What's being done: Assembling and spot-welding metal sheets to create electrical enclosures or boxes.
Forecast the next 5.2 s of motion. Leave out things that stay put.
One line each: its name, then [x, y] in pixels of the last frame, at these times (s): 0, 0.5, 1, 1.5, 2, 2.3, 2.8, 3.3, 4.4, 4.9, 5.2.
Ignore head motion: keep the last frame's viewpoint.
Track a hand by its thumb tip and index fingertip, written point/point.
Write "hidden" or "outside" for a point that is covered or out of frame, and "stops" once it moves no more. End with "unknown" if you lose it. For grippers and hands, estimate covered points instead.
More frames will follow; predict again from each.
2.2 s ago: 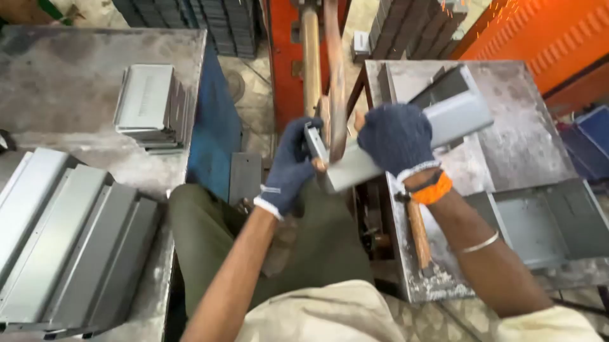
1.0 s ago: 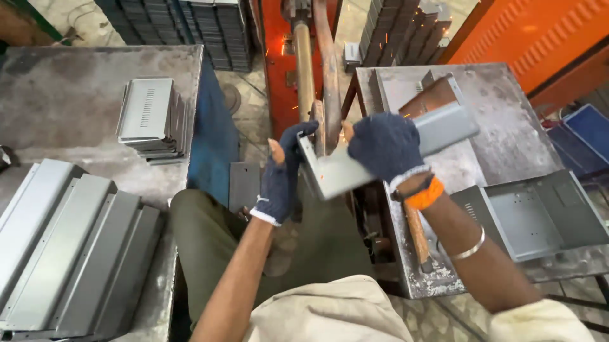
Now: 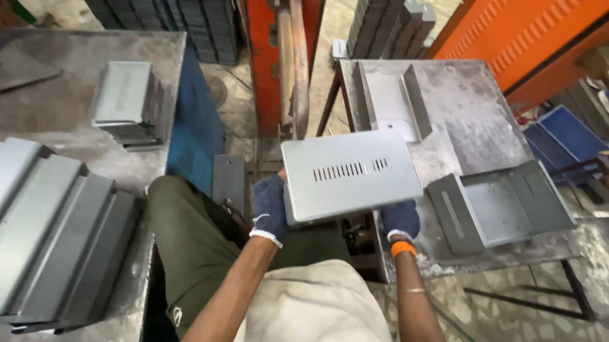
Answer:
grey sheet-metal enclosure with vented end: [350, 179] [350, 166] [350, 166] [261, 168] [222, 101] [221, 99] [222, 97] [223, 102] [240, 97] [237, 144] [245, 174]
ball-peen hammer with wooden handle: [377, 252] [370, 283] [354, 247] [400, 189] [392, 178] [392, 178] [392, 178] [392, 178] [392, 178] [404, 207] [401, 194]
left hand: [287, 167]/[286, 188] [288, 178]/[300, 184] [295, 176]/[299, 197] [280, 143]/[273, 169] [270, 97]/[261, 101] [269, 98]/[263, 98] [271, 97]/[267, 97] [274, 103]/[268, 102] [287, 91]/[277, 93] [273, 116]/[263, 139] [268, 148]/[260, 168]
right hand: [391, 212]/[397, 217] [349, 287]/[367, 265] [350, 267]/[363, 250] [399, 185]/[397, 177] [298, 139]/[312, 90] [305, 137]/[317, 98] [302, 137]/[317, 99] [302, 146]/[316, 109] [330, 125]/[330, 108] [368, 160]/[387, 152] [394, 174]/[399, 179]

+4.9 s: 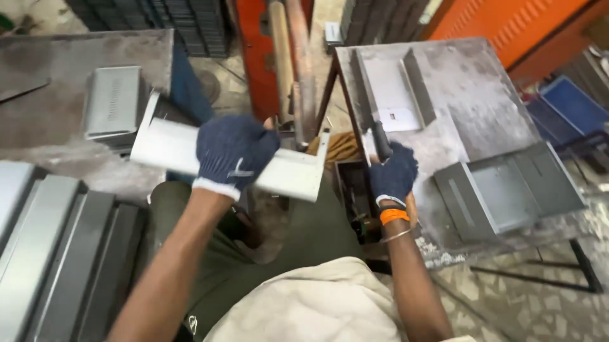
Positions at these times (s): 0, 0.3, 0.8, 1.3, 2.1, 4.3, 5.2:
grey sheet-metal enclosure with vented end: [231, 157] [241, 187] [256, 193] [267, 196] [517, 204] [512, 173] [512, 173]
ball-peen hammer with wooden handle: [409, 204] [405, 190] [402, 239] [400, 229] hidden [390, 190] [390, 190]
grey U-shaped metal body with keyholes: [13, 195] hidden hidden hidden hidden outside [189, 97]
small vented metal end panel: [114, 101] [114, 101] [114, 101] [114, 101] [114, 101] [114, 101] [102, 71]
left hand: [268, 124]/[259, 149] [265, 158]/[257, 179] [278, 164]/[273, 181] [288, 166]/[286, 185] [534, 251]/[552, 207] [3, 184]/outside [102, 77]/[83, 65]
right hand: [370, 156]/[389, 147] [397, 170]/[402, 173] [410, 207]/[400, 223] [386, 209]/[390, 199] outside [268, 267]/[261, 260] [210, 137]/[239, 109]

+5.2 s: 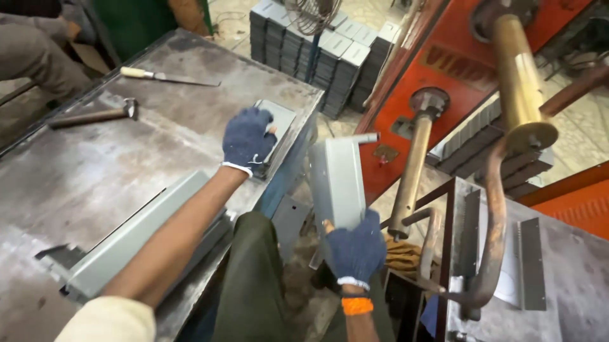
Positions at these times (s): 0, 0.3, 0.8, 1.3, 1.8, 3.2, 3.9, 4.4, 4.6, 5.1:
grey U-shaped metal body with keyholes: [340, 195] [342, 203] [361, 193] outside [534, 331] [497, 320] [516, 276] [511, 266] [513, 267] [515, 273]
small vented metal end panel: [272, 123] [264, 131] [261, 220] [307, 253] [309, 287] [383, 286] [404, 252] [407, 242] [410, 242] [409, 250]
left hand: [274, 133]/[269, 120] [293, 147]/[287, 147] [275, 230]/[281, 215] [304, 252]/[317, 245] [331, 255]/[349, 259] [411, 257]/[396, 268] [432, 335]/[410, 221] [429, 321]/[415, 216] [431, 322]/[416, 213] [426, 319]/[413, 215]
right hand: [325, 225]/[362, 215] [329, 225]/[365, 219] [339, 225]/[384, 224] outside outside outside [495, 305]/[500, 302] [490, 288]/[484, 288] [489, 291]/[484, 289] [488, 298]/[489, 295]

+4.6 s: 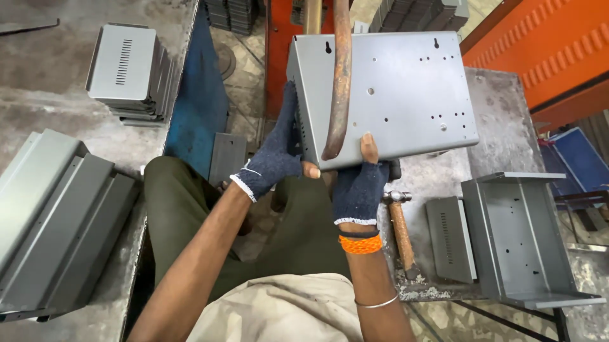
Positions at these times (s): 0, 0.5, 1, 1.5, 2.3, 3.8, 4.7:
grey U-shaped metal body with keyholes: [383, 99] [385, 104] [383, 112] [374, 117] [376, 108] [362, 94] [314, 80]
small vented metal end panel: [301, 116] [303, 123] [301, 147] [345, 191] [346, 184] [346, 176] [281, 156]
left hand: [323, 175]/[287, 80] [321, 175]/[289, 84] [283, 140]/[272, 110] [294, 140]/[311, 122] [296, 134]/[312, 124] [306, 165]/[282, 124] [243, 131]/[232, 111]
right hand: [369, 130]/[371, 132] [369, 137]/[375, 136] [376, 147]/[384, 143] [410, 151]/[405, 146] [410, 147]/[407, 139] [410, 132]/[399, 128] [349, 114]/[355, 95]

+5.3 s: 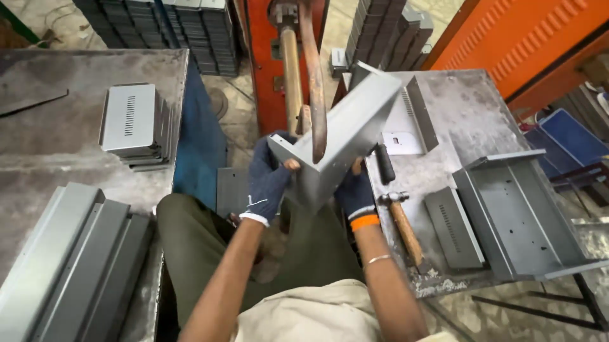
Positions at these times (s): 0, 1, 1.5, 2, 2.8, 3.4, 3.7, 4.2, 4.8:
ball-peen hammer with wooden handle: [403, 228] [351, 218] [368, 196] [383, 216] [368, 201] [366, 216] [398, 211] [399, 216] [400, 225]
grey U-shaped metal body with keyholes: [343, 138] [325, 167] [325, 156] [321, 141] [312, 137] [312, 137] [317, 136] [341, 190] [367, 145]
small vented metal end panel: [293, 176] [297, 206] [293, 204] [276, 170] [274, 162] [273, 164] [280, 157] [288, 197] [295, 161]
left hand: [305, 160]/[285, 134] [312, 173]/[283, 176] [298, 181]/[281, 188] [264, 138]/[282, 167] [254, 162]/[279, 161] [260, 147]/[284, 159] [269, 140]/[285, 157] [277, 183]/[282, 188] [305, 162]/[289, 120]
right hand: [357, 157]/[344, 148] [346, 201]/[345, 215] [352, 182]/[357, 189] [368, 215]/[378, 221] [354, 200]/[366, 210] [355, 198]/[364, 204] [388, 215]/[402, 197] [393, 166]/[399, 150] [333, 121]/[347, 140]

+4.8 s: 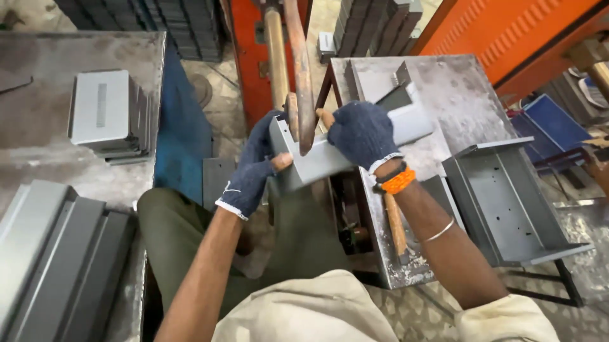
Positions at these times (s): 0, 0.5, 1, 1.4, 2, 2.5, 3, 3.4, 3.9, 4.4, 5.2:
grey U-shaped metal body with keyholes: [357, 138] [368, 136] [371, 132] [370, 139] [358, 120] [362, 130] [332, 194] [245, 167] [217, 111] [214, 112] [220, 110]
small vented metal end panel: [284, 155] [287, 156] [289, 157] [290, 166] [283, 142] [290, 156] [270, 201] [322, 185] hidden hidden hidden
left hand: [294, 156]/[276, 111] [300, 165]/[284, 119] [303, 165]/[287, 118] [301, 174]/[289, 130] [281, 129]/[275, 100] [265, 126]/[289, 113] [224, 162]/[245, 167] [276, 140]/[258, 167] [268, 114]/[258, 111] [270, 111]/[263, 112] [274, 109]/[263, 109]
right hand: [322, 113]/[337, 132] [334, 128]/[348, 130] [331, 125]/[345, 128] [329, 136]/[340, 138] [323, 108]/[335, 118] [326, 115]/[337, 121] [348, 158]/[345, 184] [372, 161]/[372, 136] [304, 158]/[318, 108] [302, 159]/[317, 118] [300, 147]/[315, 110]

